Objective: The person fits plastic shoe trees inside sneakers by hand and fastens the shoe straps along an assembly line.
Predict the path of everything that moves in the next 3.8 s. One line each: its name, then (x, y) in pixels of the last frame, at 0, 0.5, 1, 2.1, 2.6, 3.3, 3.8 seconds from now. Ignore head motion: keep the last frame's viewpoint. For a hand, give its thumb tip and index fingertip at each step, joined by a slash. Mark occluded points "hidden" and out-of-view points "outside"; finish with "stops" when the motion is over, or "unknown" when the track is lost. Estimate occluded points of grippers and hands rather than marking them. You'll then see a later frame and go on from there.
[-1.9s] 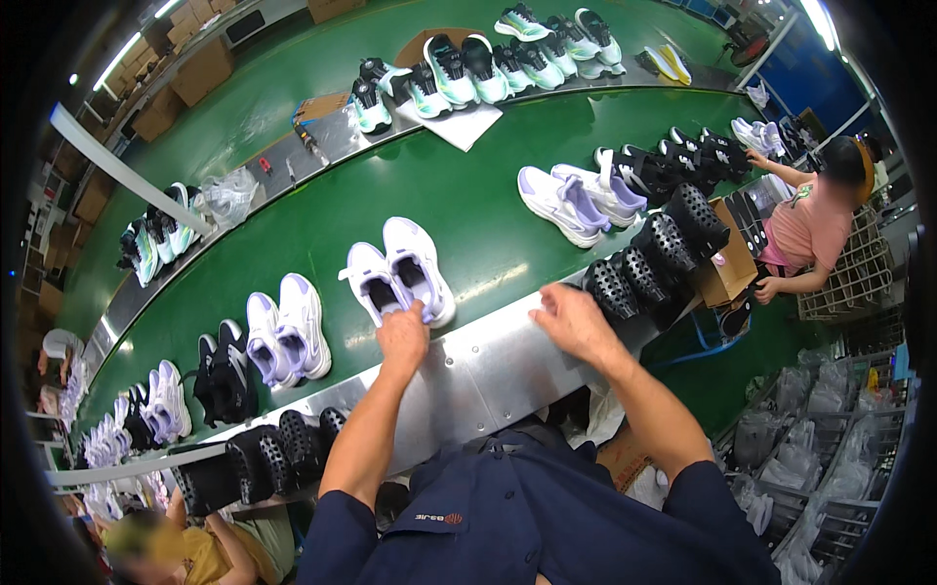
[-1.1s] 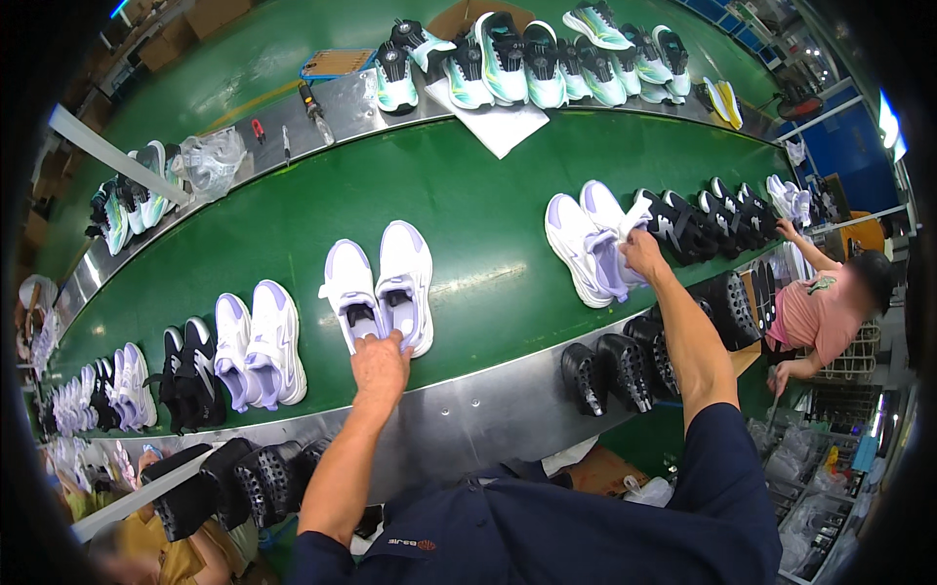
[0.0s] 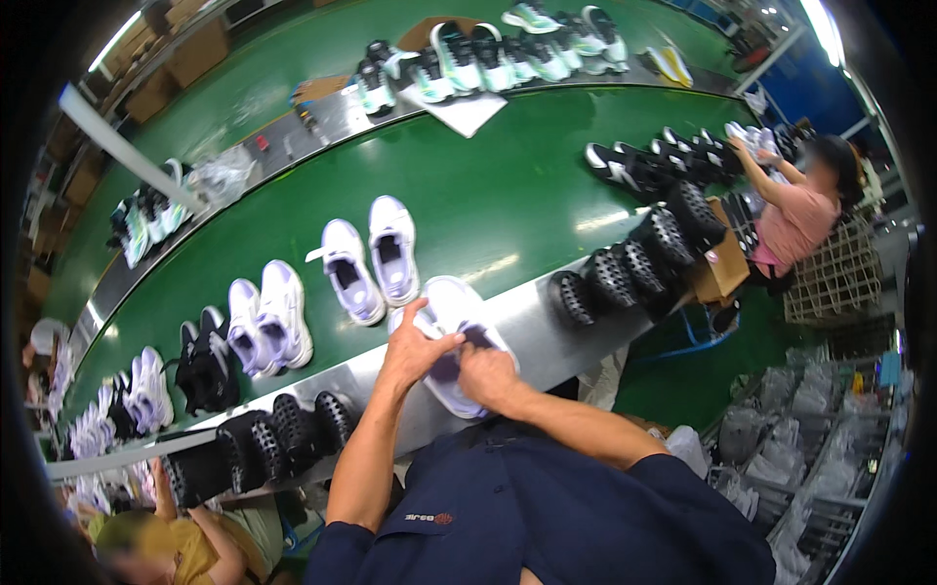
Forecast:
white and lavender sneaker: (435, 373) (454, 382) (446, 384) (446, 384) (446, 384) (445, 358) (460, 339)
white and lavender sneaker: (471, 325) (466, 336) (465, 333) (488, 332) (495, 323) (485, 333) (497, 339)
black perforated plastic shoe tree: hidden hidden (537, 348) (499, 344) (510, 331) hidden hidden
left hand: (460, 339)/(437, 317) (452, 330)/(441, 327) (455, 314)/(439, 320) (500, 320)/(489, 314) (499, 345)/(480, 294) (446, 390)/(423, 369) (311, 462)/(297, 461)
right hand: (466, 374)/(475, 353) (667, 264)/(694, 253) (572, 357)/(584, 353) (500, 356)/(521, 347) (514, 349)/(528, 323) (504, 343)/(514, 329) (518, 380)/(532, 375)

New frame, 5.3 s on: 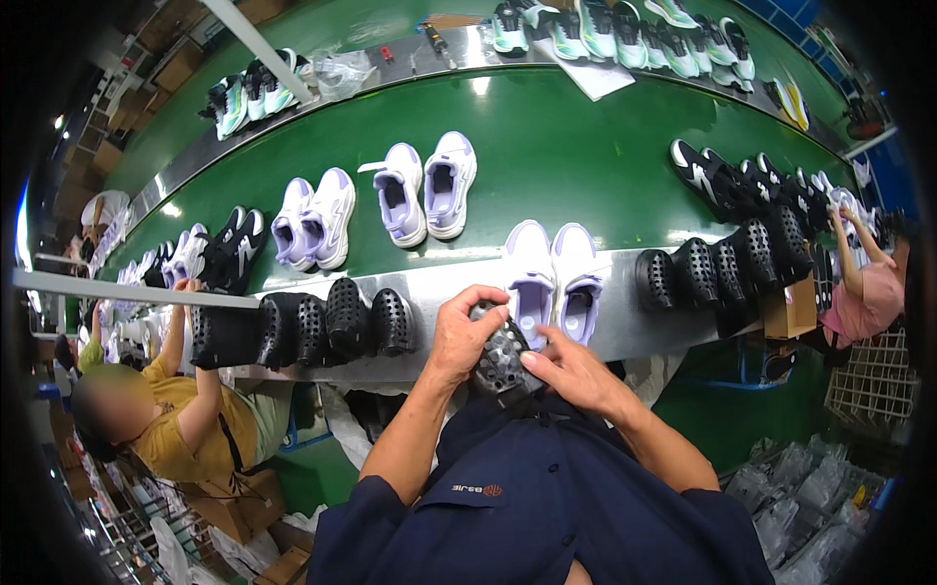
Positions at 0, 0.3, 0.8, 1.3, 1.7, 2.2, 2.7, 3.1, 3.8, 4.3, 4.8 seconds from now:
white and lavender sneaker: (529, 281) (527, 272) (521, 271) (528, 283) (528, 285) (532, 292) (531, 286) (523, 306) (520, 307) (520, 320) (518, 326)
black perforated plastic shoe tree: (501, 351) (549, 358) (539, 299) (532, 299) hidden hidden hidden hidden hidden hidden hidden
left hand: (512, 313)/(513, 300) (535, 300)/(529, 290) (537, 283)/(532, 281) (528, 311)/(509, 271) (498, 313)/(499, 283) (505, 315)/(509, 288) (526, 333)/(531, 321) (512, 350)/(498, 332) (470, 308)/(497, 268) (493, 309)/(528, 277) (476, 334)/(479, 299)
right hand: (525, 364)/(530, 353) (548, 379)/(578, 360) (545, 316)/(548, 303) (549, 314)/(563, 288) (543, 302)/(529, 275) (544, 283)/(537, 283) (557, 281)/(552, 296) (540, 296)/(539, 296) (546, 330)/(550, 326) (539, 329)/(548, 331) (542, 303)/(555, 302)

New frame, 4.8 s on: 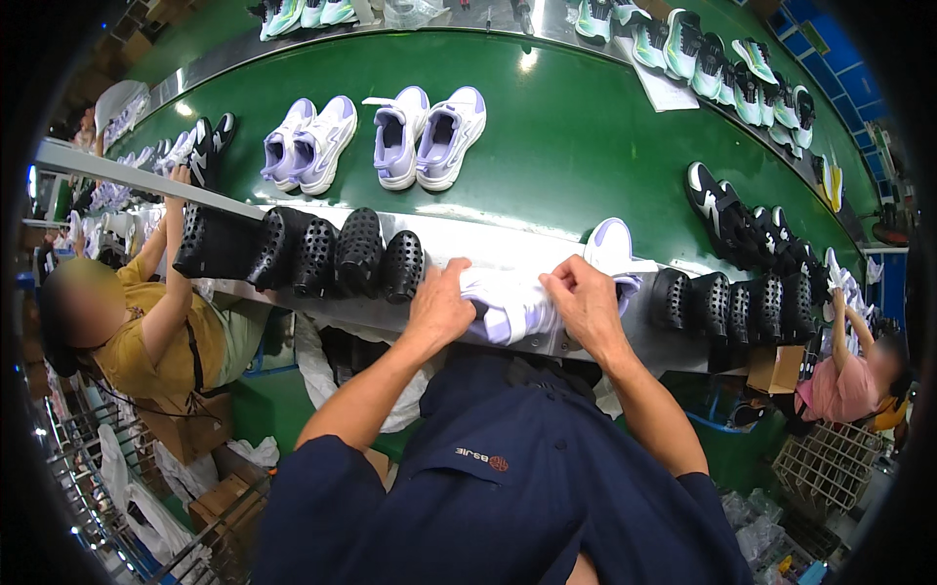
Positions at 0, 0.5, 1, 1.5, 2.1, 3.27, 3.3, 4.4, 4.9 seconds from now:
white and lavender sneaker: (507, 304) (514, 264) (509, 260) (503, 267) (503, 267) (503, 267) (503, 267) (503, 267) (513, 255)
white and lavender sneaker: (611, 268) (611, 268) (611, 268) (610, 290) (611, 284) (592, 283) (592, 282) (599, 280) (562, 270)
left hand: (461, 301)/(474, 266) (504, 295)/(503, 280) (506, 301)/(515, 290) (578, 292)/(574, 274) (600, 303)/(580, 303) (568, 291)/(557, 304) (568, 291)/(558, 304) (581, 303)/(585, 292) (521, 344)/(541, 317)
right hand: (540, 289)/(554, 291) (512, 306)/(530, 302) (517, 311)/(532, 313) (609, 306)/(604, 292) (580, 311)/(581, 317) (599, 285)/(602, 298) (598, 287)/(601, 299) (587, 311)/(603, 312) (558, 307)/(569, 302)

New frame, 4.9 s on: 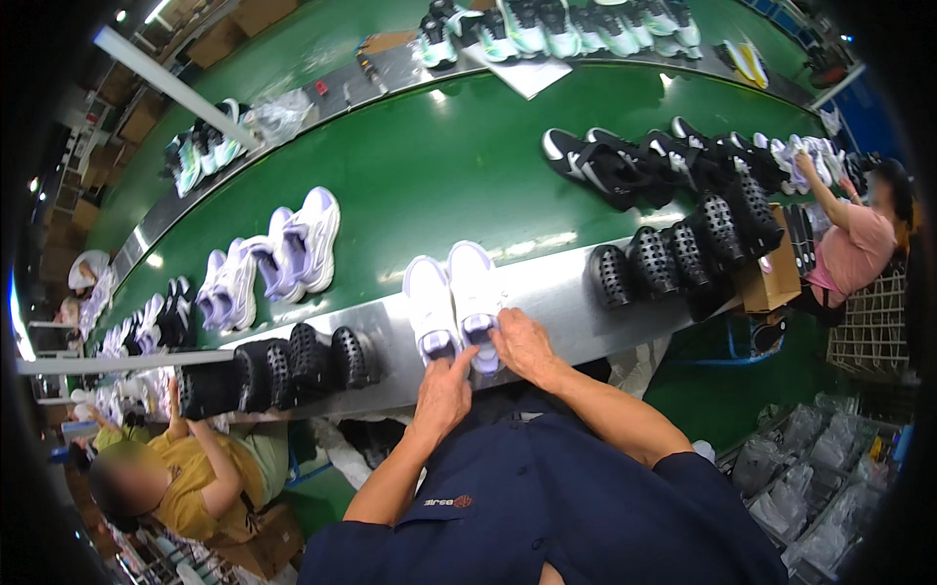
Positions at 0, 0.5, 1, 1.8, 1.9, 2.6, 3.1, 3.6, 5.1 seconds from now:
white and lavender sneaker: (430, 309) (387, 236) (351, 236) stops
white and lavender sneaker: (477, 303) (432, 230) (392, 228) stops
black and grey strap sneaker: (589, 167) (587, 165) (577, 169) (486, 279) (453, 278) (465, 314) (465, 314) (462, 303) (461, 302)
black and grey strap sneaker: (630, 161) (629, 156) (600, 146) (528, 261) (510, 276) (517, 312) (534, 310) (520, 305) (534, 279)
black perforated plastic shoe tree: hidden hidden hidden hidden hidden (727, 238) (727, 238) (726, 233) (540, 291)
left hand: (469, 385)/(475, 354) (436, 287)/(423, 275) (408, 292)/(403, 275) (451, 295)/(442, 260) (491, 314)/(487, 280) (506, 278)/(501, 280) (525, 282)/(516, 279) (512, 310)/(511, 299) (525, 305)/(502, 269)
right hand: (492, 336)/(503, 326) (643, 193)/(648, 192) (621, 177)/(632, 165) (527, 305)/(541, 296) (512, 330)/(526, 323) (524, 290)/(535, 288) (538, 285)/(549, 288) (708, 254)/(733, 252) (552, 299)/(563, 291)

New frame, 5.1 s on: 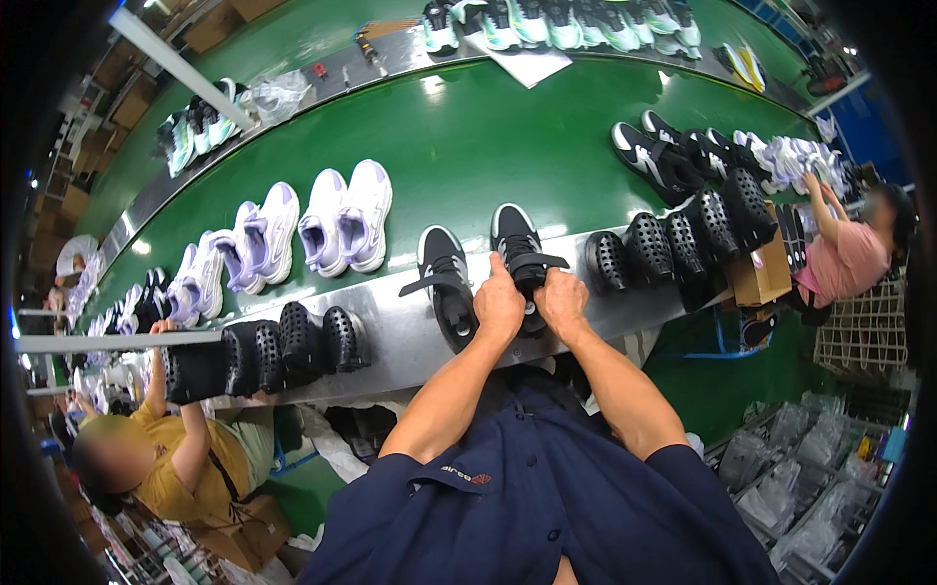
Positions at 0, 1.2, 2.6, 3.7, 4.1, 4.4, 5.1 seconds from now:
black and grey strap sneaker: (448, 287) (478, 275) (453, 265) (455, 281) (453, 276) stops
black perforated plastic shoe tree: hidden (214, 358) (477, 297) (464, 295) hidden hidden hidden
left hand: (513, 292)/(491, 254) (237, 391)/(215, 387) (463, 286)/(467, 277) (453, 308)/(447, 283) (454, 290)/(458, 279) (456, 293)/(462, 281) (444, 307)/(431, 301)
right hand: (540, 287)/(551, 279) (480, 337)/(493, 330) (494, 338)/(500, 332) (475, 310)/(488, 299) (474, 305)/(481, 296) (475, 306)/(487, 294) (475, 297)/(483, 292)

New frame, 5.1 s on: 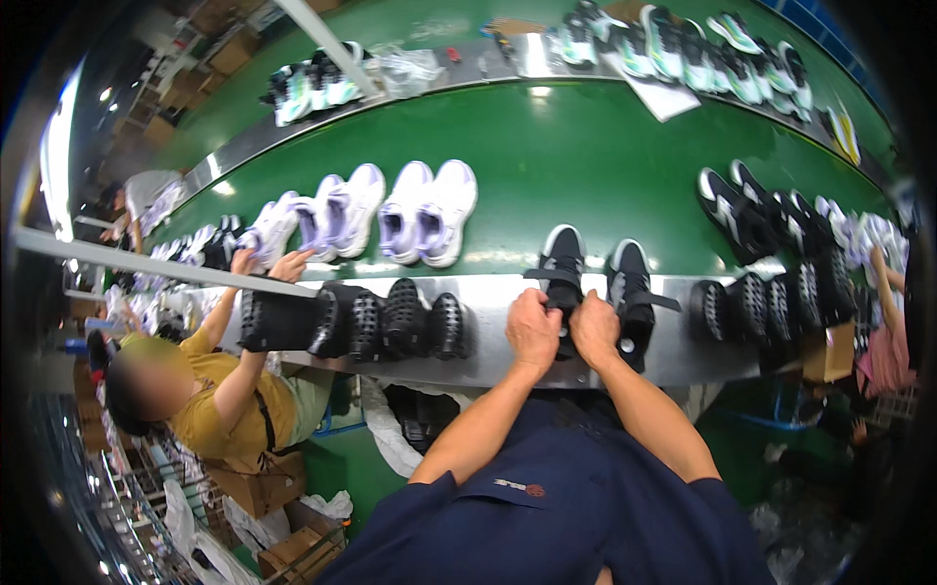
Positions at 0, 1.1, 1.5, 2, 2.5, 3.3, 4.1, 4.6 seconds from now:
black and grey strap sneaker: (559, 281) (563, 285) (574, 290) (507, 199) (492, 202) stops
black and grey strap sneaker: (631, 301) (631, 301) (618, 295) (556, 198) (537, 193) stops
pair of black and grey strap sneakers: (744, 211) (744, 211) (744, 211) (744, 211) (727, 208) (628, 293) stops
black perforated plastic shoe tree: hidden hidden (807, 299) (807, 299) (807, 299) (807, 299) (806, 297) (672, 360)
left hand: (552, 310)/(543, 301) (549, 321)/(546, 307) (575, 362)/(598, 339) (552, 253)/(540, 240) (530, 294)/(529, 280) (571, 276)/(583, 245) (606, 312)/(609, 296) (645, 299)/(640, 278)
right hand: (581, 308)/(589, 305) (579, 323)/(592, 322) (615, 337)/(623, 323) (714, 252)/(726, 250) (729, 229)/(731, 228) (632, 343)/(641, 340) (796, 322)/(815, 329) (689, 387)/(688, 398)

